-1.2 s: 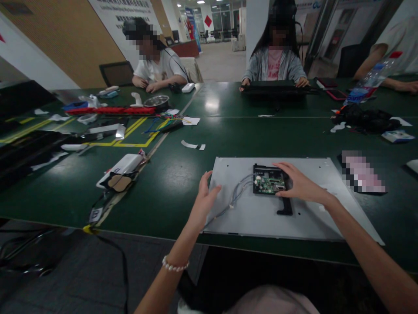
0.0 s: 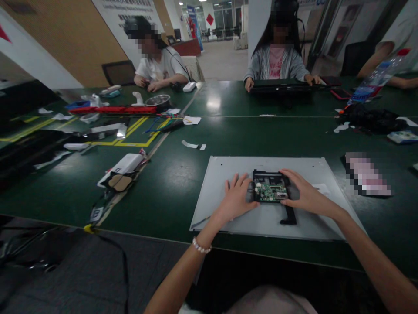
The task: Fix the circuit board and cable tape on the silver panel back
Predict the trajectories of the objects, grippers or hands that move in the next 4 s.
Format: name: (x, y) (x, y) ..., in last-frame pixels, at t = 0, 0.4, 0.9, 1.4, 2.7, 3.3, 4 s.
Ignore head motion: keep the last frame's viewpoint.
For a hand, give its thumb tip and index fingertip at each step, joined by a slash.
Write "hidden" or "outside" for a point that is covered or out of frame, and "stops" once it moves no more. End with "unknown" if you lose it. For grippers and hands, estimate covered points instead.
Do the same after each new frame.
long white tape strip: (190, 145) (190, 145) hidden hidden (236, 167) (237, 169) (236, 171)
short white tape piece: (203, 147) (203, 147) (203, 147) hidden (253, 167) (274, 171) (274, 169)
left hand: (257, 205)/(254, 183) (208, 152)/(207, 146) (194, 146)/(197, 147) unknown
right hand: (283, 200)/(279, 172) (288, 187)/(284, 171) (286, 186)/(282, 172) (286, 186)/(281, 172) (258, 168)/(252, 165) (278, 173)/(272, 173) (278, 172)/(272, 172)

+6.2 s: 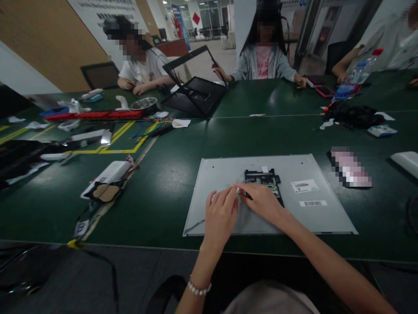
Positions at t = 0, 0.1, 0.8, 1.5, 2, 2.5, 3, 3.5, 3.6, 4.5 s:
silver display panel: (264, 194) (264, 194) (264, 194) (264, 194) (264, 194) (264, 194) (264, 194) (256, 196) (252, 196) (213, 189)
long white tape strip: (236, 188) (236, 185) (231, 194) (229, 192) (232, 195) (233, 197) (231, 194) (223, 196) stops
left hand: (234, 200)/(238, 191) (231, 203)/(232, 190) (228, 206)/(233, 198) (232, 202)/(234, 193) (233, 200)/(232, 190) (237, 201)/(233, 189) (234, 199)/(229, 187) (225, 204)/(217, 191) (224, 205)/(217, 193) (221, 208)/(218, 197)
right hand: (242, 194)/(233, 188) (244, 193)/(235, 189) (239, 207)/(235, 208) (237, 230)/(234, 209) (236, 247)/(237, 215) (248, 249)/(239, 221) (338, 199)/(337, 187) (325, 202)/(325, 189) (320, 203)/(319, 190) (246, 215)/(251, 192)

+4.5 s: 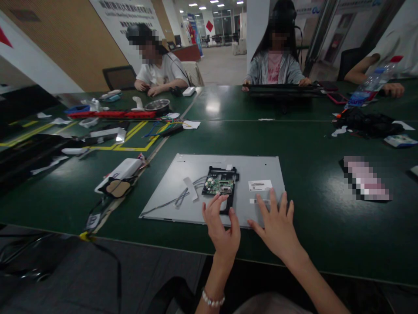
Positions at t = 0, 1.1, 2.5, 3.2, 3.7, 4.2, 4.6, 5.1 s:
silver display panel: (221, 190) (206, 187) (203, 187) (203, 187) (203, 187) (202, 189) (208, 192) (218, 197)
circuit board in black bracket with cables: (220, 182) (220, 182) (186, 165) (186, 164) (185, 162) (184, 170) stops
long white tape strip: (191, 188) (191, 188) hidden (184, 146) stops
left hand: (229, 210)/(226, 199) (230, 209)/(229, 197) (179, 170)/(177, 165) (184, 148)/(186, 148) (180, 149)/(179, 144) (159, 165)/(161, 164) (160, 166)/(162, 165) (161, 171)/(161, 168)
right hand: (253, 219)/(258, 196) (241, 223)/(244, 201) (240, 223)/(242, 203) (240, 224)/(242, 202) (240, 223)/(241, 202) (244, 225)/(243, 206) (264, 206)/(262, 190) (283, 193)/(282, 179)

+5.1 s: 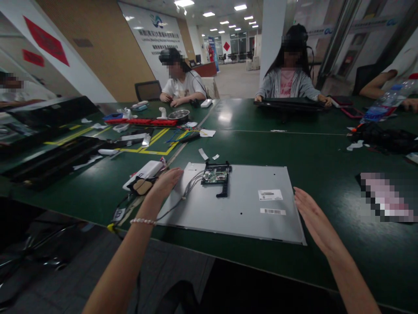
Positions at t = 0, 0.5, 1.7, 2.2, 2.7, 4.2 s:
silver display panel: (232, 201) (262, 211) (285, 214) stops
circuit board in black bracket with cables: (216, 175) (216, 175) (271, 191) (284, 205) stops
left hand: (181, 172)/(181, 169) (200, 177)/(200, 173) (263, 207)/(264, 175) (278, 226)/(276, 188) (227, 189)/(226, 170) (212, 158)/(214, 158)
right hand: (297, 201)/(295, 187) (341, 210)/(336, 197) (339, 228)/(339, 209) stops

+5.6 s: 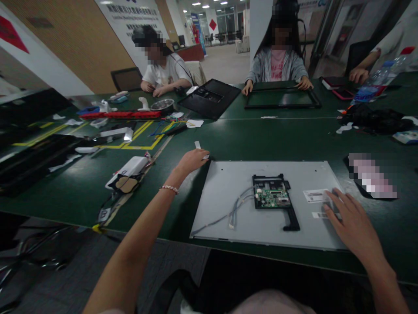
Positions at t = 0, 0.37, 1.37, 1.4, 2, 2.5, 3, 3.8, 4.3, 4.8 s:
circuit board in black bracket with cables: (271, 193) (271, 193) (274, 196) (274, 196) (274, 196) (274, 196) (274, 196) (274, 196) (274, 196) (275, 203)
long white tape strip: (197, 145) (197, 145) (197, 145) (197, 145) (197, 144) (198, 144) (201, 148) (232, 166) (234, 169) (233, 175)
short white tape piece: (206, 157) (208, 156) (206, 156) (206, 156) (206, 156) (206, 156) hidden hidden (240, 181) (240, 181)
left hand: (207, 158)/(210, 154) (207, 155)/(204, 157) (262, 208)/(265, 174) (261, 207)/(264, 174) (199, 152)/(202, 153) (198, 154)/(200, 154) (207, 157)/(207, 159) (230, 177)/(233, 178) (238, 185)/(238, 182) (263, 219)/(269, 209)
right hand: (326, 211)/(326, 194) (327, 211)/(327, 194) (327, 211)/(327, 194) (327, 211)/(327, 194) (326, 212)/(327, 194) (326, 212)/(327, 194) (327, 212)/(326, 194) (326, 211)/(327, 194) (327, 211)/(324, 194) (254, 187)/(242, 183)

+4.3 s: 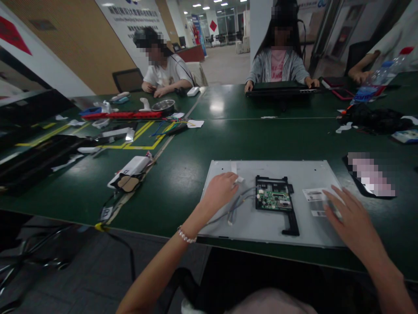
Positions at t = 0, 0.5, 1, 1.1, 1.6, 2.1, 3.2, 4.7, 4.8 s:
short white tape piece: (240, 180) (240, 180) (242, 178) (245, 178) (262, 178) (278, 178) stops
left hand: (238, 184)/(238, 181) (263, 217)/(269, 207) (288, 237)/(285, 212) (289, 237)/(286, 212) (289, 236)/(286, 211) (289, 237)/(287, 211) (288, 232)/(287, 207) (231, 167)/(233, 155) (233, 171)/(236, 162)
right hand: (327, 209)/(324, 192) (254, 186)/(242, 182) (248, 177)/(245, 180) (255, 175)/(251, 177) (286, 178)/(281, 177) (282, 181)/(276, 180) (279, 178)/(273, 179) (286, 178)/(280, 175) (289, 177)/(283, 174)

